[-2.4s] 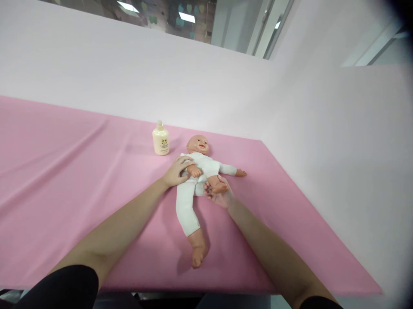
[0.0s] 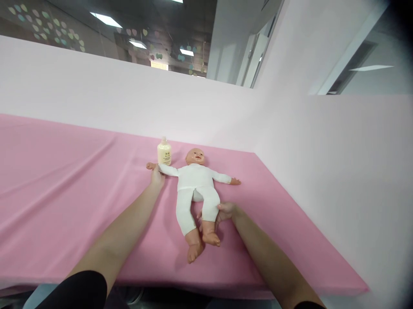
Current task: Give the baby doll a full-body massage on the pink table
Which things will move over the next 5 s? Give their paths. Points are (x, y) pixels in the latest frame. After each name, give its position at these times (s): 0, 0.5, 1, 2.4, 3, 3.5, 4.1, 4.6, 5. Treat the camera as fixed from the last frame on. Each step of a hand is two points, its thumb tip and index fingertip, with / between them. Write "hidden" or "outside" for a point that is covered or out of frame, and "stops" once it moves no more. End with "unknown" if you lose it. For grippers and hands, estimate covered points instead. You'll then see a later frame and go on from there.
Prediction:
right hand: (218, 207)/(200, 221) (213, 205)/(198, 215) (211, 212)/(206, 216) (233, 173)/(231, 173) (229, 175)/(230, 171) (228, 175)/(233, 170) (227, 175)/(235, 169) unknown

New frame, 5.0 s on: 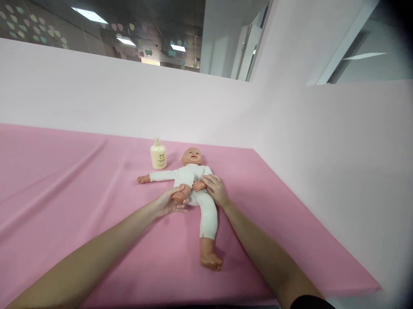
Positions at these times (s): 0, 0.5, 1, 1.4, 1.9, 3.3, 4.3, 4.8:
left hand: (185, 187)/(187, 195) (176, 217)/(182, 217) (159, 247)/(172, 250) (166, 189)/(170, 203) (176, 186)/(179, 198) (160, 207)/(169, 221) (176, 188)/(182, 205) (171, 231)/(184, 235)
right hand: (206, 186)/(200, 180) (220, 174)/(228, 165) unknown

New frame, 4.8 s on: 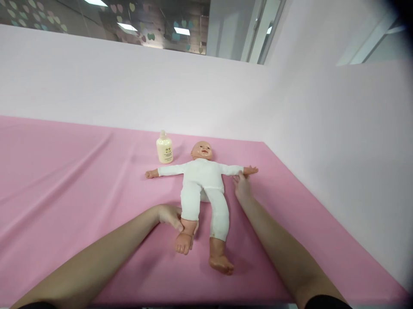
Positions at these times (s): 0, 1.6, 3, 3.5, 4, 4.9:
left hand: (181, 233)/(194, 236) (173, 211)/(183, 225) (180, 241)/(193, 243) (181, 243)/(190, 243) (167, 203)/(177, 219) (189, 183)/(196, 199)

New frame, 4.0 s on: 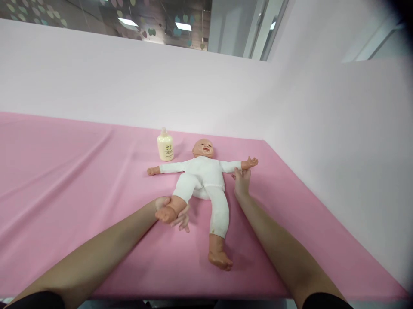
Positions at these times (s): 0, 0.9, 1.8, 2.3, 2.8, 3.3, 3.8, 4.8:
left hand: (168, 199)/(178, 216) (190, 181)/(196, 196) (191, 181)/(196, 198) (177, 230)/(190, 227) (193, 212)/(197, 223) (174, 213)/(182, 219) (186, 178)/(191, 192) (173, 241)/(188, 241)
right hand: (236, 167)/(244, 161) (220, 179)/(212, 174) (220, 179)/(213, 173) (234, 168)/(241, 161) (241, 169)/(245, 165) (238, 168)/(245, 161) (219, 178)/(213, 172) (242, 169)/(245, 165)

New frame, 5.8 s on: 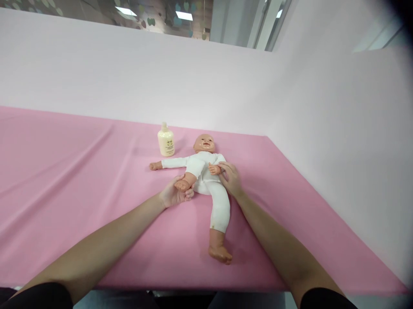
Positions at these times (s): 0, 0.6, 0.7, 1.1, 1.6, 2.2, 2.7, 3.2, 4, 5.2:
left hand: (186, 173)/(191, 187) (189, 187)/(196, 200) (185, 200)/(194, 209) (190, 201)/(194, 212) (181, 181)/(182, 196) (186, 172)/(191, 183) (180, 192)/(190, 207) (173, 242)/(185, 246) (183, 177)/(190, 189) (177, 200)/(187, 208)
right hand: (220, 173)/(217, 166) (222, 171)/(222, 162) (225, 168)/(229, 159) (245, 165)/(246, 162) (234, 164)/(240, 157) (220, 174)/(213, 170) (229, 166)/(234, 157) (246, 165)/(248, 161) (222, 172)/(218, 165) (247, 161)/(254, 155)

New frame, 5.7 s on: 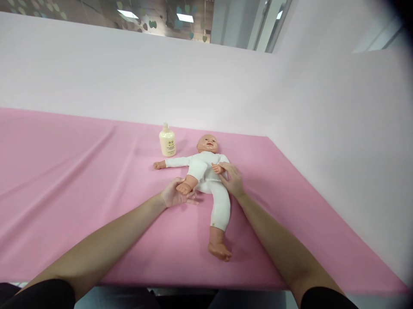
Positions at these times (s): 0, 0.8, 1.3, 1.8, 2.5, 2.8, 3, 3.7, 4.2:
left hand: (185, 179)/(193, 190) (183, 210)/(192, 217) (190, 198)/(197, 210) (176, 210)/(189, 215) (188, 177)/(195, 186) (185, 197)/(196, 208) (186, 218)/(195, 220) (179, 187)/(189, 199) (189, 182)/(197, 191)
right hand: (220, 173)/(220, 165) (245, 162)/(252, 154) (246, 164)/(252, 159) (243, 162)/(253, 154) (222, 173)/(215, 167) (231, 165)/(238, 154) (245, 163)/(255, 156) (232, 164)/(239, 155) (218, 176)/(212, 170)

